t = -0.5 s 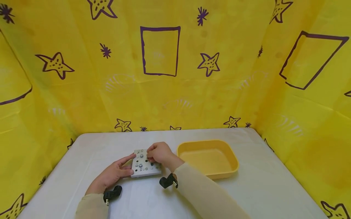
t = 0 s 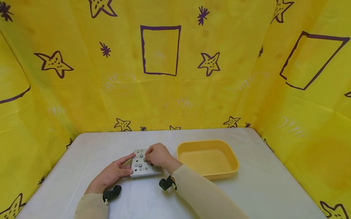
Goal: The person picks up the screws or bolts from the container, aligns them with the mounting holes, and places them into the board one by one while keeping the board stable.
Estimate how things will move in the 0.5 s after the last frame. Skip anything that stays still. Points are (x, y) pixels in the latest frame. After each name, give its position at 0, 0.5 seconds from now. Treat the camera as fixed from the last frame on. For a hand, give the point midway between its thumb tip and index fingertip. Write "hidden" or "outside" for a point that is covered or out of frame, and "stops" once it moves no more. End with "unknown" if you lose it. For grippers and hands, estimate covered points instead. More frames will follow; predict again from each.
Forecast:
right hand: (142, 159) (154, 146)

